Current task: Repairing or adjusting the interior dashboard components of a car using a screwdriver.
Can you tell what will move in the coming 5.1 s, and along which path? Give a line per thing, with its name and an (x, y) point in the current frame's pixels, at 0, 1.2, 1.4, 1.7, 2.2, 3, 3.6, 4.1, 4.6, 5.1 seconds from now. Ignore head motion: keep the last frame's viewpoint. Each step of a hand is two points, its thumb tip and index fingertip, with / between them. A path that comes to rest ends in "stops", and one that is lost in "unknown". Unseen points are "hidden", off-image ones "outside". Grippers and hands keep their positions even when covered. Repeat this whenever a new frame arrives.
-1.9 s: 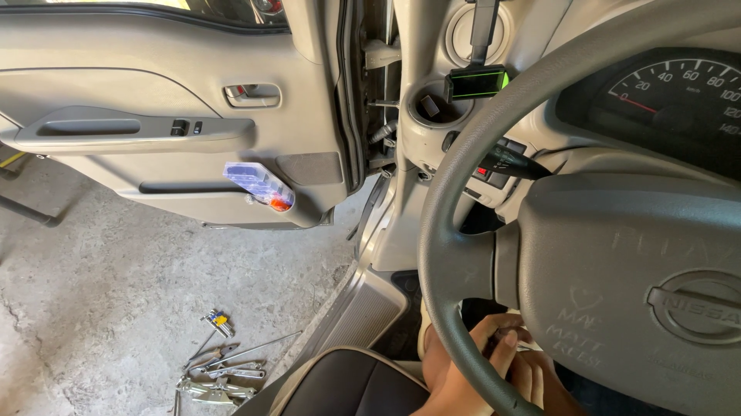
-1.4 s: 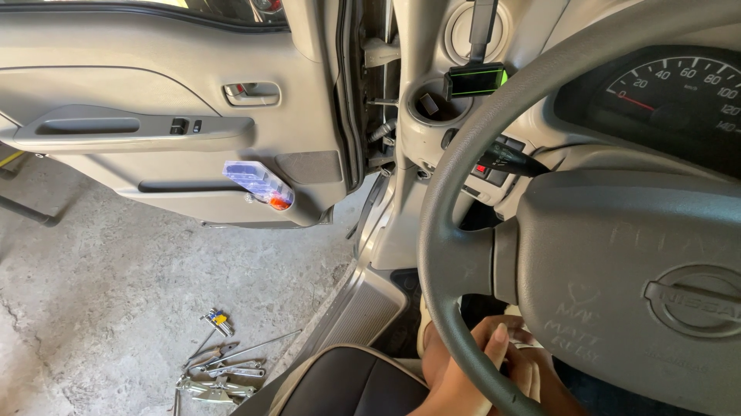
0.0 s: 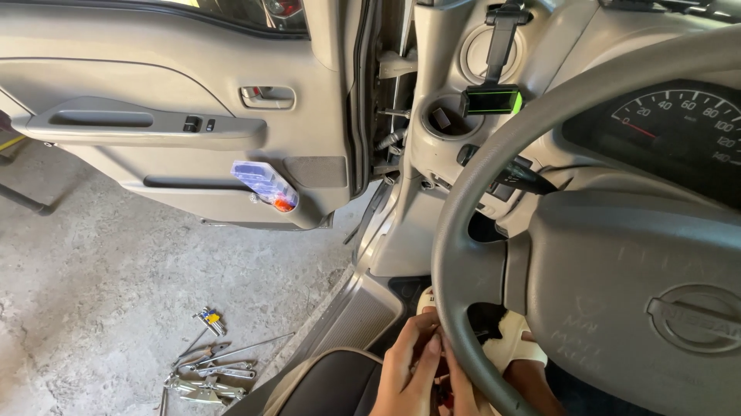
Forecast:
clear test-light screwdriver with red band: (443, 387) (498, 297) (498, 269) (507, 239) (486, 236) (481, 243) (481, 242) (478, 244) (478, 245) (467, 236)
left hand: (439, 331)/(454, 318) (438, 297)/(455, 292) (434, 276)/(449, 267) (433, 270)/(448, 264) (433, 249)/(429, 219) (432, 259)/(435, 234) (427, 268)/(429, 244) (424, 268)/(426, 246) (421, 272)/(425, 252) (420, 275)/(423, 255)
right hand: (463, 397)/(460, 387) (478, 261)/(464, 263) (480, 236)/(469, 235) (486, 216)/(480, 206) (441, 223)/(483, 200) (441, 224)/(480, 198) (441, 224)/(485, 198) (439, 225)/(484, 197) (442, 223)/(485, 197) (433, 218)/(470, 200)

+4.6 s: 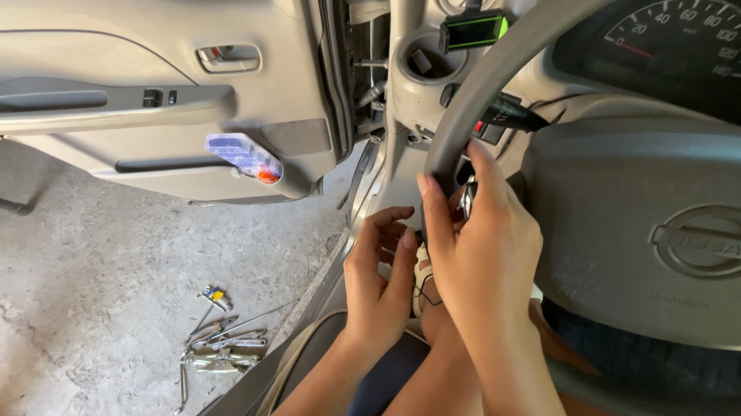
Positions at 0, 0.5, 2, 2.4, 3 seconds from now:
clear test-light screwdriver with red band: (467, 199) (454, 191) hidden outside outside
metal alligator clip with black wire: hidden hidden (577, 411) (599, 375) (619, 345)
left hand: (408, 234)/(411, 213) (408, 237)/(410, 216) outside outside (651, 370)/(646, 373)
right hand: (426, 180)/(471, 146) (416, 175)/(455, 151) unknown

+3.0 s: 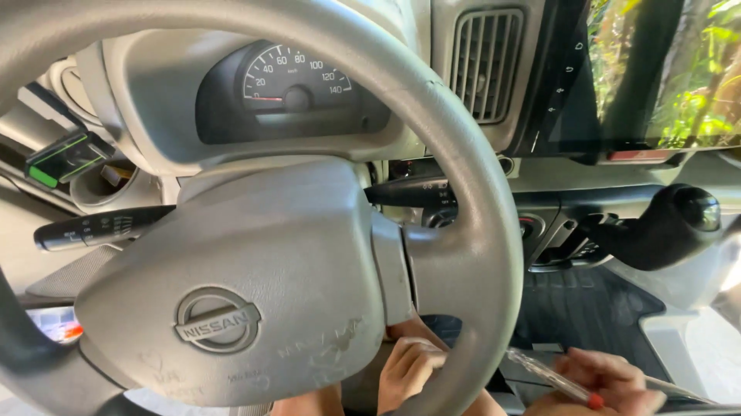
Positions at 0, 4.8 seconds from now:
clear test-light screwdriver with red band: (562, 384) (502, 295)
right hand: (645, 391)/(601, 372) (497, 310)/(498, 294)

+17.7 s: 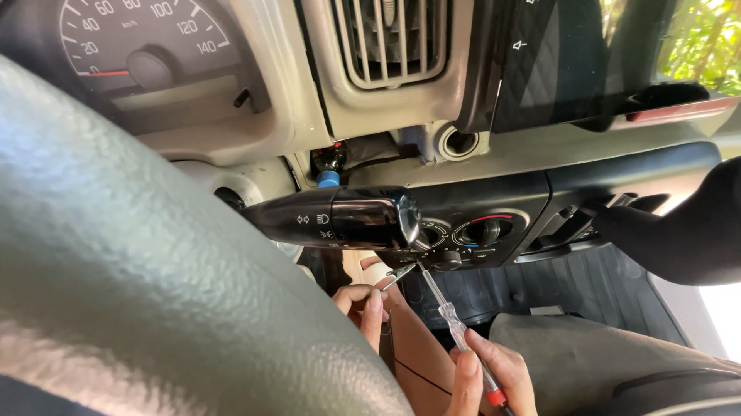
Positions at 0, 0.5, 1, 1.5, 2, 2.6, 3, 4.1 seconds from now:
clear test-light screwdriver with red band: (461, 335) (450, 334) (459, 332) (457, 330) (455, 329) (460, 333) (455, 335) (437, 333)
metal alligator clip with black wire: hidden hidden hidden (404, 278) (402, 279) (405, 282) (392, 276) (386, 276)
right hand: (471, 353)/(467, 336) (456, 359)/(457, 339) (468, 358)/(466, 341) (471, 355)/(466, 336) (466, 354)/(461, 335) (474, 352)/(467, 334) (469, 357)/(461, 337) (445, 351)/(437, 334)

